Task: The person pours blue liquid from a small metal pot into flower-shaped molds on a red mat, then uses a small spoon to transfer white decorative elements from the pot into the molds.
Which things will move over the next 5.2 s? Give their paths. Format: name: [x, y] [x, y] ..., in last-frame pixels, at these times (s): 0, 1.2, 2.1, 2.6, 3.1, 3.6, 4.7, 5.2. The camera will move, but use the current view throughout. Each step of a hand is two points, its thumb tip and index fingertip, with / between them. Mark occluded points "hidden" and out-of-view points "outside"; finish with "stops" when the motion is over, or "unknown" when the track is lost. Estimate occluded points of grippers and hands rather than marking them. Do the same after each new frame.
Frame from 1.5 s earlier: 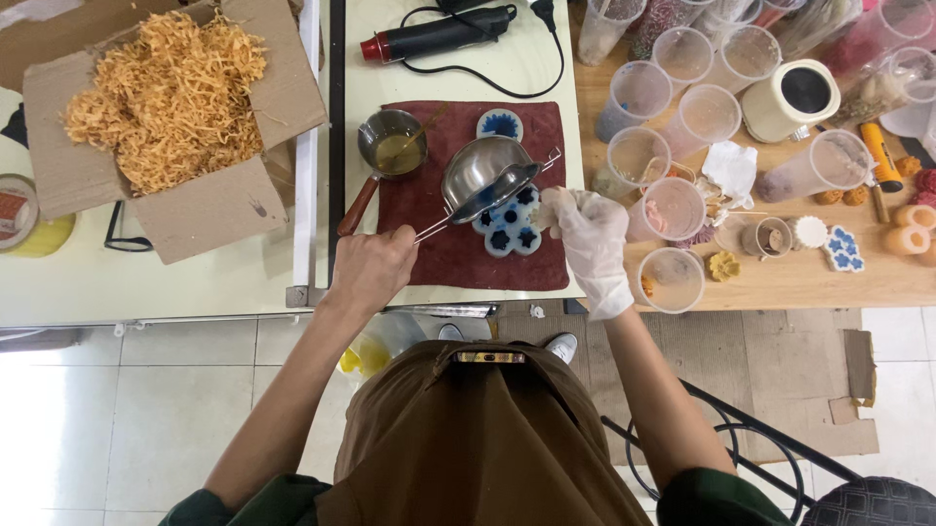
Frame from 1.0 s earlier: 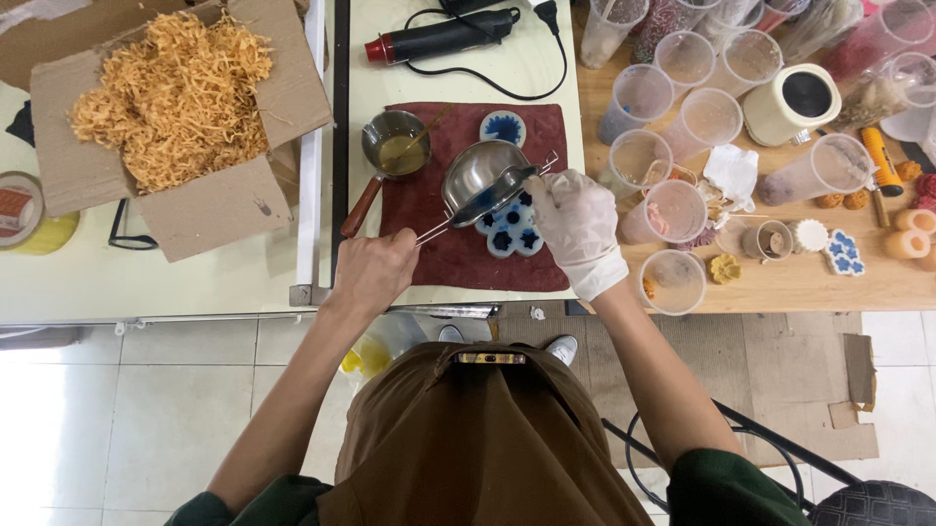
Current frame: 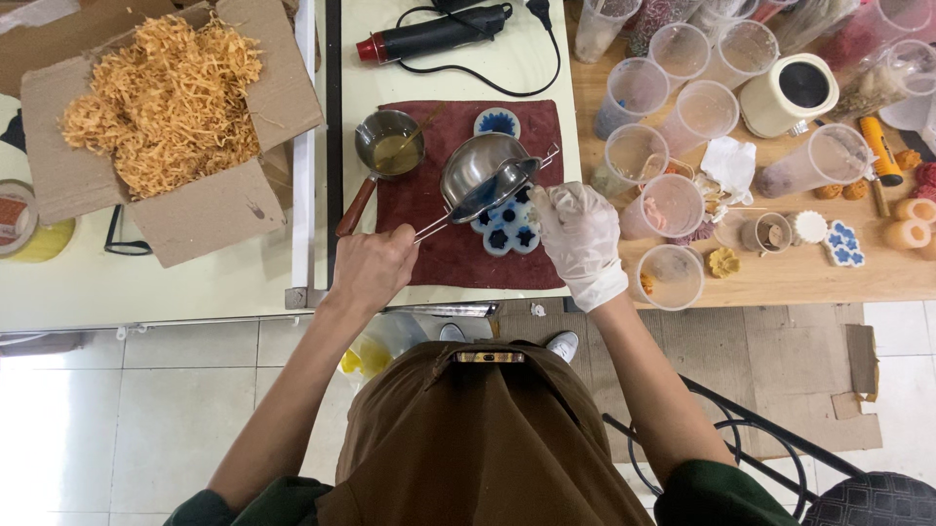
small steel melting pot with wire handle: [487, 177] [494, 196] [495, 192] [492, 195] [491, 189] [487, 186] [490, 198] [491, 201]
left hand: [412, 243]/[400, 256] [397, 254]/[395, 263] [403, 248]/[395, 262] [400, 250]/[392, 266] [406, 249]/[392, 264] [409, 251]/[395, 263] [392, 252]/[387, 267] [396, 253]/[389, 266]
right hand: [536, 193]/[552, 214] [541, 229]/[547, 233] [543, 231]/[553, 240] [544, 231]/[554, 235] [533, 229]/[541, 231] [539, 233]/[546, 234] stops

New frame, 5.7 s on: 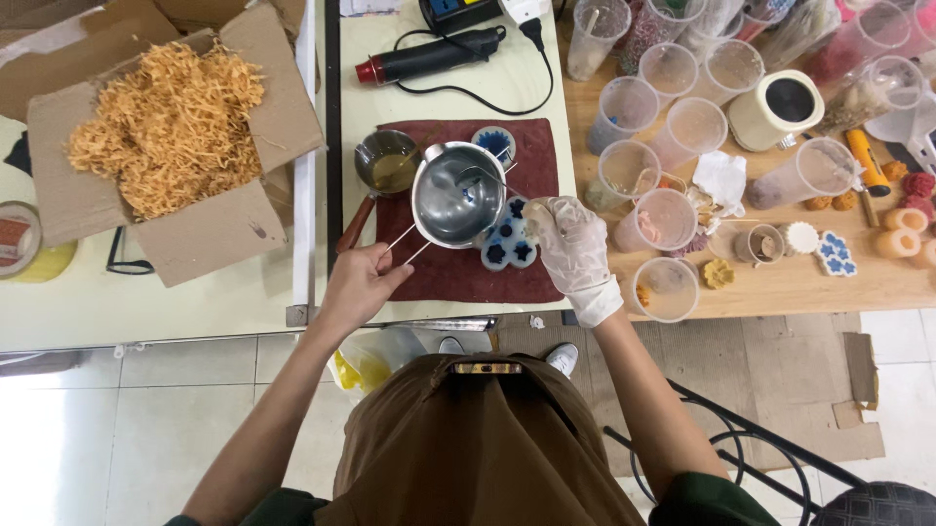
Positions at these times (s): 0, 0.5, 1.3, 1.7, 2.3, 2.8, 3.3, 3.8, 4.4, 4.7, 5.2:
small steel melting pot with wire handle: [458, 194] [481, 213] [645, 196] [790, 165] [819, 109] [786, 110] [784, 110] [802, 93] stops
small metal spoon: [477, 178] [487, 207] [635, 209] [769, 183] [794, 129] [772, 127] [776, 124] [777, 113] [777, 113] [777, 113] hidden
crumpled stained tissue: [705, 209] [705, 209] [705, 209] [705, 209] [705, 209] [705, 209] [705, 209] [717, 212] [773, 215] [836, 182] [930, 178]
left hand: [410, 268]/[379, 280] [435, 293]/[407, 301] [584, 274]/[560, 274] [722, 238]/[693, 231] [767, 182]/[767, 184] [748, 170]/[738, 170] [750, 173]/[724, 157] [730, 230]/[714, 213] [764, 213]/[756, 201] [811, 192]/[798, 181] [839, 120]/[836, 99]
right hand: [532, 210]/[530, 209] [577, 215]/[561, 217] [788, 285]/[762, 282] [893, 315]/[859, 317] [918, 232]/[890, 235] [932, 175]/[908, 177] outside/[930, 170] outside/[931, 173] [900, 208]/[877, 194] [874, 187]/[838, 175] [934, 183]/[918, 184]

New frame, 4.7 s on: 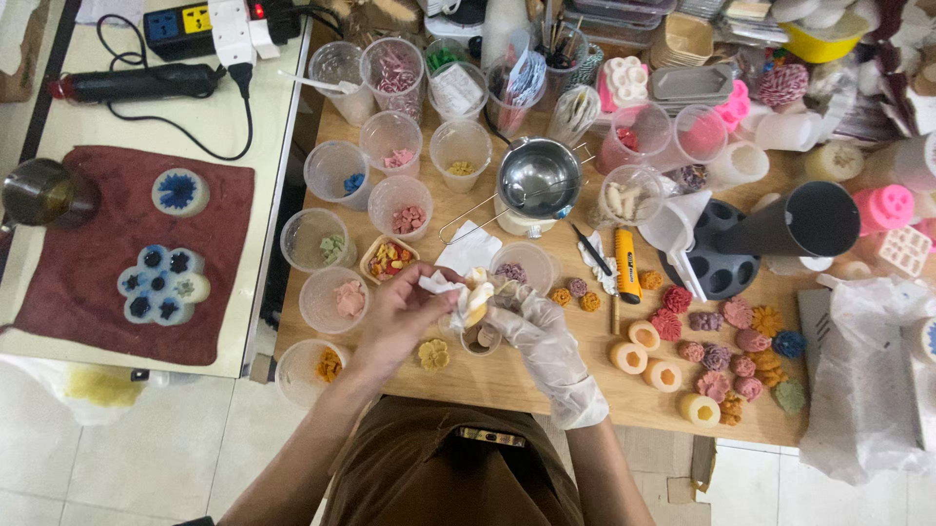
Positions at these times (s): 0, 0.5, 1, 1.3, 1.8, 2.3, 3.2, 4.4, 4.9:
small metal spoon: [524, 190] hidden hidden hidden [484, 204] [480, 227] [488, 225] [442, 243] [311, 270]
crumpled stained tissue: [464, 295] [580, 309] [624, 337] [622, 305] [535, 193] [504, 213] [513, 221] [500, 277] [475, 312]
left hand: [453, 299]/[451, 283] [524, 222]/[523, 198] [566, 173]/[581, 181] [517, 135]/[535, 125] [427, 213]/[422, 207] [439, 254]/[438, 260] [440, 243]/[441, 247] [385, 295]/[391, 278] [263, 346]/[269, 328]
right hand: [486, 310]/[479, 286] [595, 314]/[584, 311] [633, 345]/[623, 340] [628, 318]/[623, 312] [536, 216]/[544, 173] [518, 232]/[517, 215] [505, 249]/[519, 220] [489, 267]/[487, 243] [487, 284]/[474, 264]

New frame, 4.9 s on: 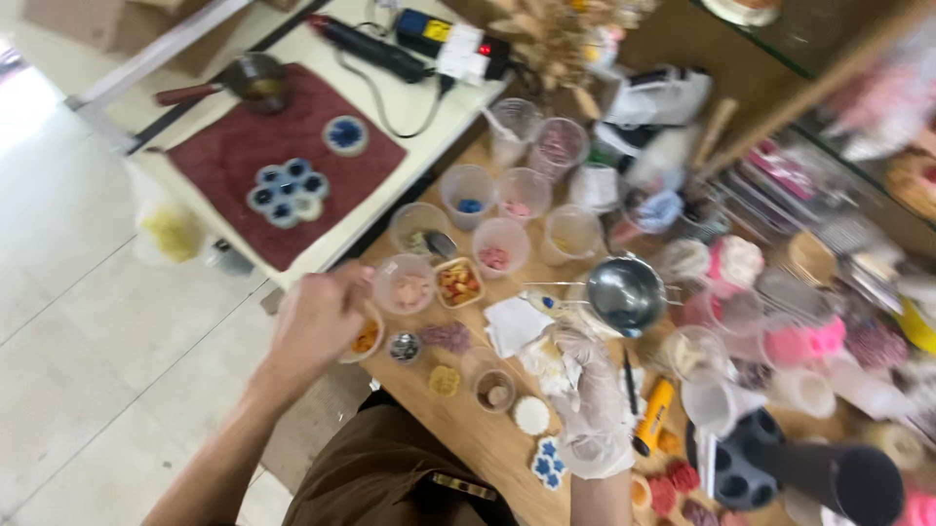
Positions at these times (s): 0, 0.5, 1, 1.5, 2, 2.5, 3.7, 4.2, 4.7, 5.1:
small metal spoon: [429, 245] [150, 197] [106, 137] [107, 94] [118, 92] [130, 91] [214, 83] [451, 194] [514, 266] [513, 268]
crumpled stained tissue: [546, 359] [373, 234] [287, 169] [265, 145] [294, 156] [253, 139] [331, 153] [473, 171] [535, 291] [519, 292]
left hand: [364, 285]/[372, 273] [96, 248]/[120, 277] [51, 182]/[68, 209] [64, 132]/[76, 159] [76, 125]/[89, 153] [88, 127]/[97, 157] [161, 109]/[170, 136] [386, 206]/[385, 209] [447, 249]/[462, 246] [445, 242]/[470, 238]
right hand: [566, 342]/[560, 317] [373, 204]/[367, 193] [256, 136]/[264, 145] [236, 131]/[249, 134] [272, 136]/[288, 143] [232, 119]/[218, 122] [342, 129]/[331, 119] [491, 231]/[502, 207] [514, 292]/[549, 261] [515, 294]/[539, 260]

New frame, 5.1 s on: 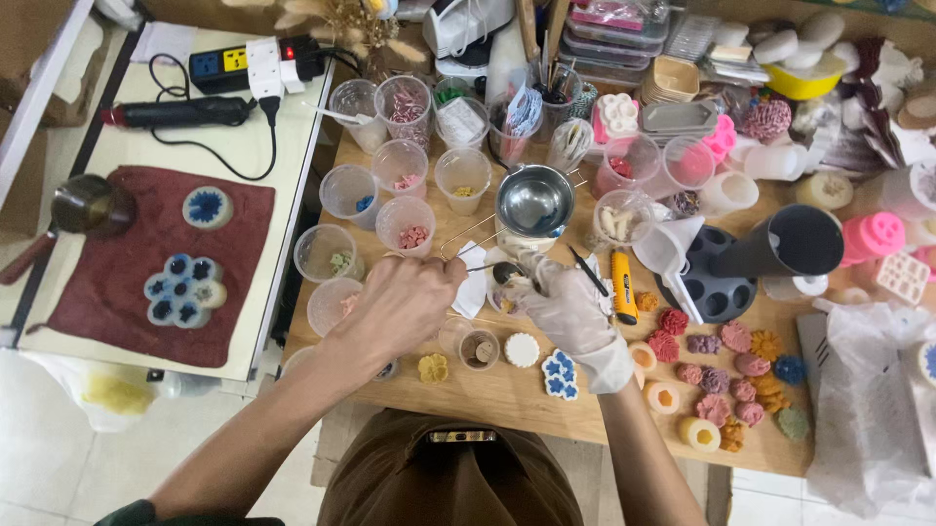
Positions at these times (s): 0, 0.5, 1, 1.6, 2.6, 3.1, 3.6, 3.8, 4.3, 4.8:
small metal spoon: [494, 269] [494, 246] [507, 260] [480, 254] [509, 252] [499, 261] [467, 313] [464, 317] [454, 293] [449, 271]
crumpled stained tissue: [510, 285] [514, 237] [524, 218] [513, 244] [536, 211] [517, 225] [482, 260] [468, 285] [586, 298] [583, 309]
left hand: [423, 285]/[443, 268] [441, 277]/[447, 272] [494, 282]/[501, 308] [440, 271]/[445, 262] [493, 286]/[487, 314] [495, 301]/[489, 326] [438, 333]/[438, 329] [431, 343]/[435, 350] [437, 314]/[428, 328] [443, 296]/[435, 306]
right hand: [509, 289]/[509, 248] [508, 248]/[504, 229] [539, 227]/[545, 208] [515, 259]/[520, 246] [534, 229]/[548, 206] [519, 238]/[522, 209] [500, 288]/[487, 234] [481, 318]/[457, 267] [602, 300]/[600, 289] [593, 315]/[599, 298]

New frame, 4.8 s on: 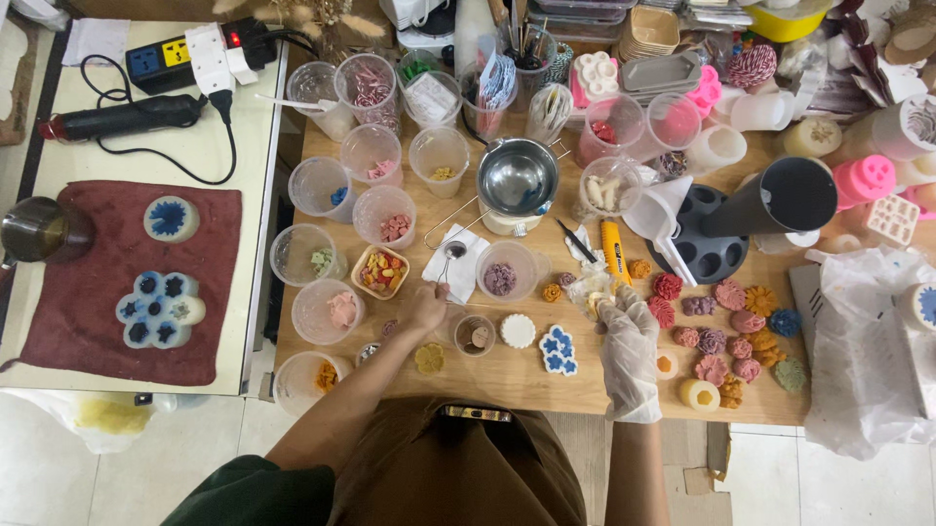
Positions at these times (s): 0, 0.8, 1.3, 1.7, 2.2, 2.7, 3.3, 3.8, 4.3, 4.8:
small steel melting pot with wire handle: [516, 178] [521, 178] [515, 167] [518, 174] [515, 184] [511, 241] [487, 248] [476, 251] stops
crumpled stained tissue: [592, 294] [594, 282] [541, 206] [575, 200] [532, 226] [520, 232] [496, 251] [505, 233] [499, 246] [483, 253]
left hand: [447, 280]/[440, 289] [482, 237]/[463, 209] [482, 231]/[477, 234] [479, 243]/[473, 250] [474, 272]/[475, 277] [472, 309]/[465, 311] [457, 317]/[453, 320] [449, 316]/[441, 318] [449, 328]/[442, 333] [454, 324]/[449, 329]
right hand: [603, 300]/[609, 282] [609, 288]/[615, 268] [543, 205]/[540, 188] [575, 217]/[577, 194] [547, 229]/[540, 223] [532, 237]/[532, 235] [486, 277]/[483, 273] [533, 254]/[522, 224] [510, 246]/[508, 230] [472, 275]/[462, 264]

